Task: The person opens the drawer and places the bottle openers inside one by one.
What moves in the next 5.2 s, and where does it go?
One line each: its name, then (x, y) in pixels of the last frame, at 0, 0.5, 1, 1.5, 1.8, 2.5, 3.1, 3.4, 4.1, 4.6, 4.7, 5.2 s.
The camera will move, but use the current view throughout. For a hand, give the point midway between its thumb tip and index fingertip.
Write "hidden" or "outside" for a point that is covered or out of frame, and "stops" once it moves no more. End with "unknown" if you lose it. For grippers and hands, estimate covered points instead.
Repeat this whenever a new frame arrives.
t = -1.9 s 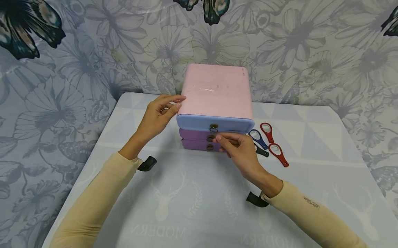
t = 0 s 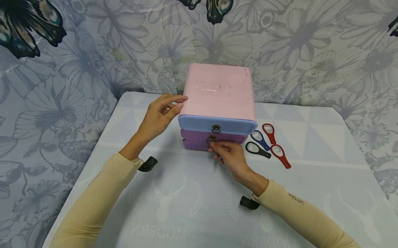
purple drawer: (213, 137) (214, 137) (214, 138) (214, 138) (213, 138) (212, 143) (211, 148) stops
right hand: (210, 145) (211, 147) (212, 148) (212, 148) (212, 149) (211, 159) (209, 170) (209, 173) (210, 174) (213, 181) (216, 182) (229, 181)

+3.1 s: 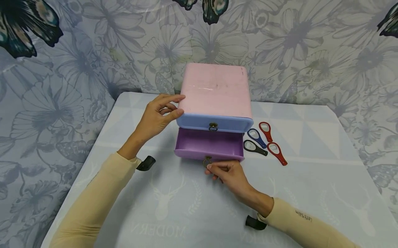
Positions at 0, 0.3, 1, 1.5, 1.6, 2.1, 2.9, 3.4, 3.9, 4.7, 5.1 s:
right hand: (207, 168) (207, 171) (208, 172) (211, 179) (214, 180) (226, 178) (252, 154) (256, 149) stops

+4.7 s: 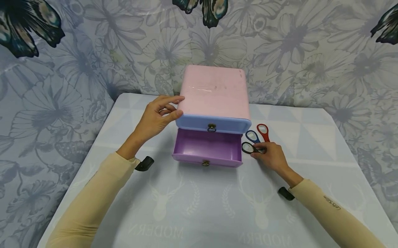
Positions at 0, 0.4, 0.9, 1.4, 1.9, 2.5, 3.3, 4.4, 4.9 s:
black bottle opener: (252, 149) (253, 148) (255, 144) (258, 145) (256, 147) (245, 149) (217, 151) (201, 147) (195, 148)
right hand: (254, 151) (254, 150) (257, 146) (260, 146) (258, 149) (246, 151) (218, 152) (202, 149) (195, 149)

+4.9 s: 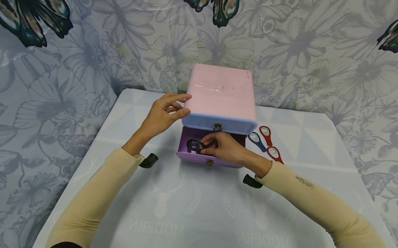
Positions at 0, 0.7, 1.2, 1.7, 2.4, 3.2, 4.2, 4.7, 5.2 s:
right hand: (200, 148) (198, 145) (206, 147) (231, 151) (259, 141) (275, 140) (277, 154) (279, 158) (280, 159)

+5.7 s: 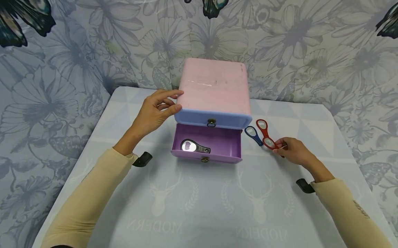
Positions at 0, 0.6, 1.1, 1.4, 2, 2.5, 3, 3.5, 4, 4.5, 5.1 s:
red bottle opener: (273, 146) (264, 141) (255, 143) (247, 144) (230, 145) (223, 143) (218, 144) stops
right hand: (275, 149) (267, 144) (257, 145) (249, 146) (233, 146) (226, 145) (221, 145) (221, 145) (225, 144) (217, 167) (205, 177)

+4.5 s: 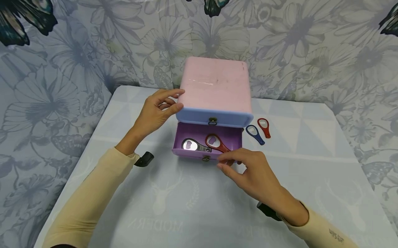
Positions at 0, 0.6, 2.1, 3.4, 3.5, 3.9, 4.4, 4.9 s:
purple drawer: (208, 143) (208, 143) (208, 143) (210, 138) (210, 137) (211, 135) (211, 132) (211, 130)
right hand: (218, 165) (206, 175) (205, 166) (207, 153) (208, 151) (209, 145) (209, 140) (209, 140)

